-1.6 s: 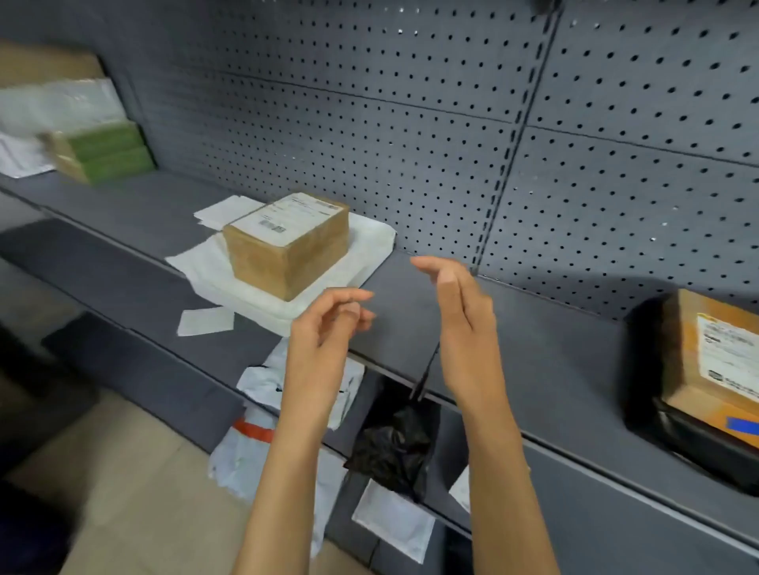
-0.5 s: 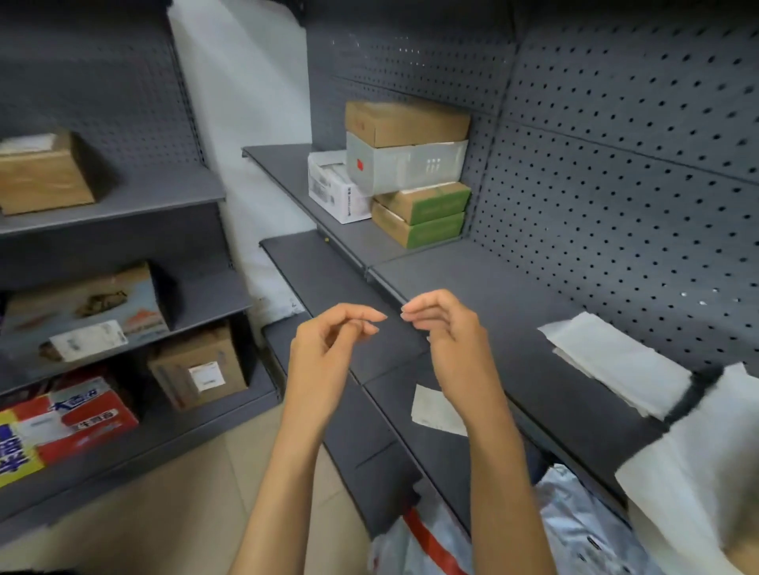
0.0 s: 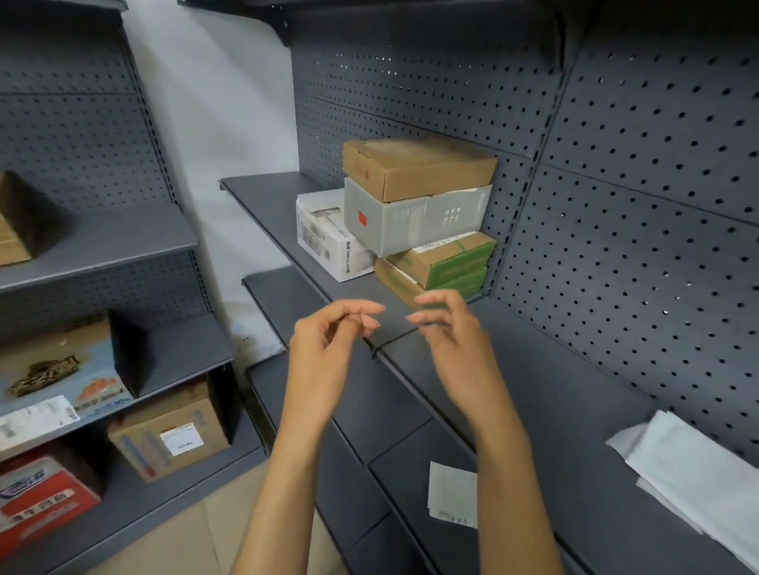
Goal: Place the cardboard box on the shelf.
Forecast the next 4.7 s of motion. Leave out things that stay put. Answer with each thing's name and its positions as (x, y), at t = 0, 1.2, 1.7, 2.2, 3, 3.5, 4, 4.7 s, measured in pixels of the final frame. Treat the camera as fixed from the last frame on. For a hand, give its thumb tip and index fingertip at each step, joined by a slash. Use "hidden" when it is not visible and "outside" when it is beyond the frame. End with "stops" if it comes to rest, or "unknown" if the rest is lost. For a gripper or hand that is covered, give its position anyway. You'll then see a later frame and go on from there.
brown cardboard box and gray box stack: (415, 193) (408, 198) (437, 191) (527, 219) hidden hidden hidden hidden
left hand: (351, 319)/(384, 308) (344, 164)/(345, 153) (370, 174)/(360, 157) (434, 195)/(423, 170) unknown
right hand: (436, 327)/(416, 303) (385, 173)/(429, 163) (407, 186)/(469, 166) (511, 227)/(579, 204) unknown

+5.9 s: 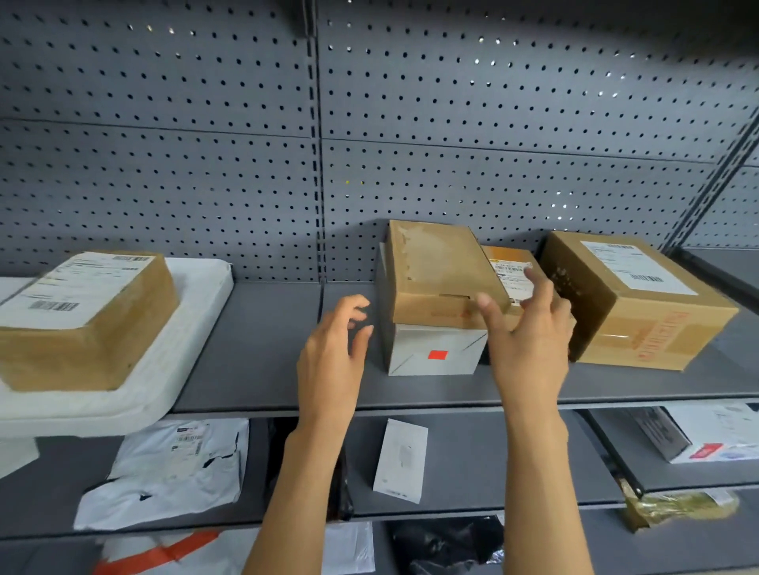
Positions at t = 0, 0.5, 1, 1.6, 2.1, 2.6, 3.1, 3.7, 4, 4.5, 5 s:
left hand: (366, 328)/(364, 306) outside outside outside outside outside outside outside outside outside outside
right hand: (481, 292)/(525, 270) (99, 275)/(105, 304) outside outside outside outside outside outside outside outside outside

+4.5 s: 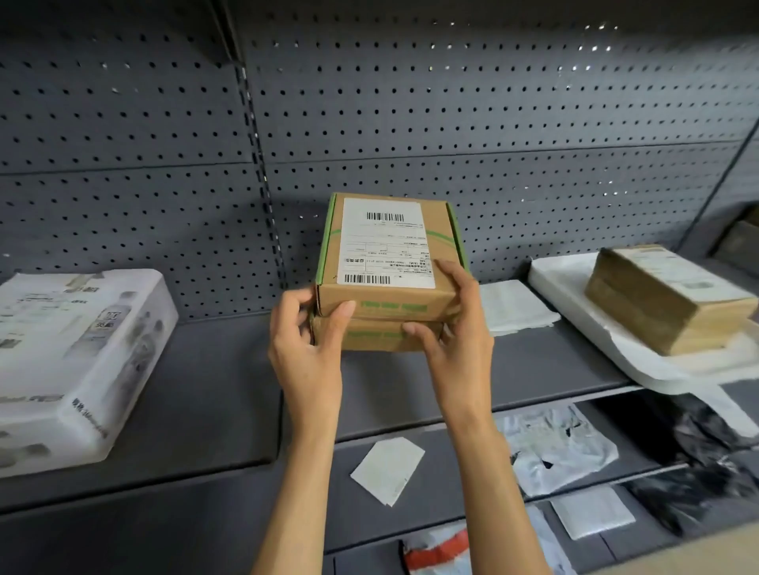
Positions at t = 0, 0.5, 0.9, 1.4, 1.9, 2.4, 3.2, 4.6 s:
pair of green-edged cardboard boxes: (388, 270) (739, 276) outside outside outside outside outside outside
left hand: (347, 302)/(326, 299) (695, 311)/(669, 305) outside outside outside outside outside outside
right hand: (411, 329)/(439, 264) outside outside outside outside outside outside outside

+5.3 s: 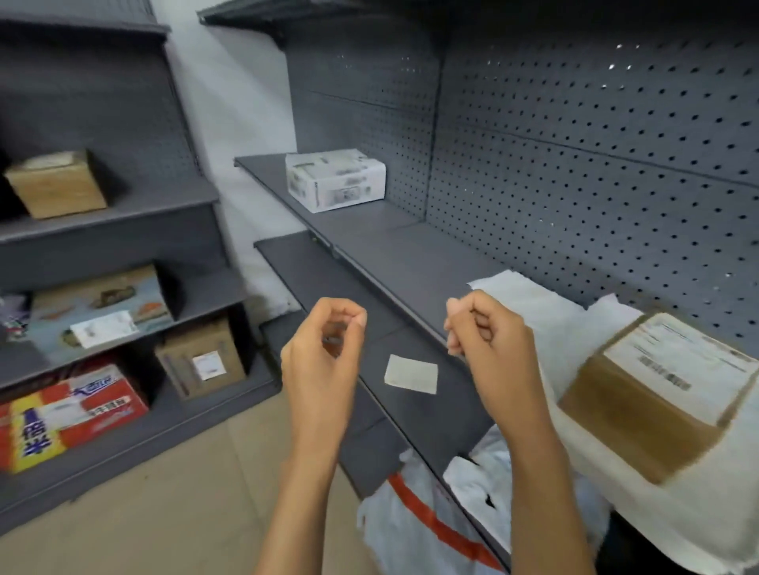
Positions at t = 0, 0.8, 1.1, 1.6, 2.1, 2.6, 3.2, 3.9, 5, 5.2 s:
white printed cardboard box: (334, 179) (334, 179) (334, 179) (334, 179) (342, 189) (340, 187) (377, 180) (488, 234) outside outside
left hand: (359, 316)/(365, 321) (298, 178)/(303, 182) (292, 165)/(293, 166) (284, 158)/(285, 156) (304, 162)/(294, 147) (304, 159)/(294, 159) (331, 146)/(321, 146) (415, 171)/(408, 161) outside outside
right hand: (453, 302)/(453, 334) (365, 173)/(366, 189) (343, 161)/(341, 174) (316, 166)/(312, 164) (320, 173)/(338, 167) (323, 168)/(342, 161) (360, 155)/(384, 148) (466, 199)/(518, 205) unknown

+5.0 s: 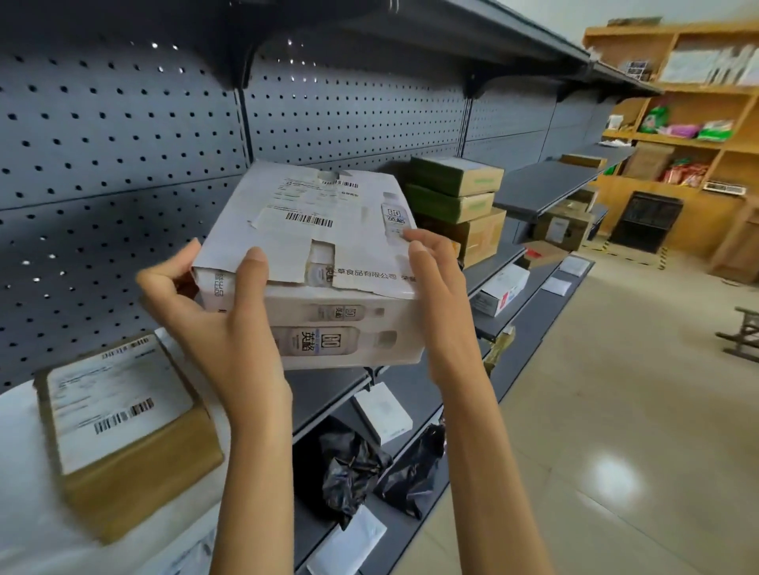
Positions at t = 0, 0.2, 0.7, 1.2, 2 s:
white printed cardboard box: (314, 263) (343, 237) (384, 218) (387, 217) (389, 210)
left hand: (251, 250)/(197, 250) (296, 230)/(254, 227) (366, 196)/(345, 192) (382, 201)/(371, 201) (398, 202)/(384, 192)
right hand: (411, 244)/(397, 232) (432, 219)/(418, 211) (457, 193)/(440, 188) (459, 177)/(430, 185) (447, 176)/(433, 180)

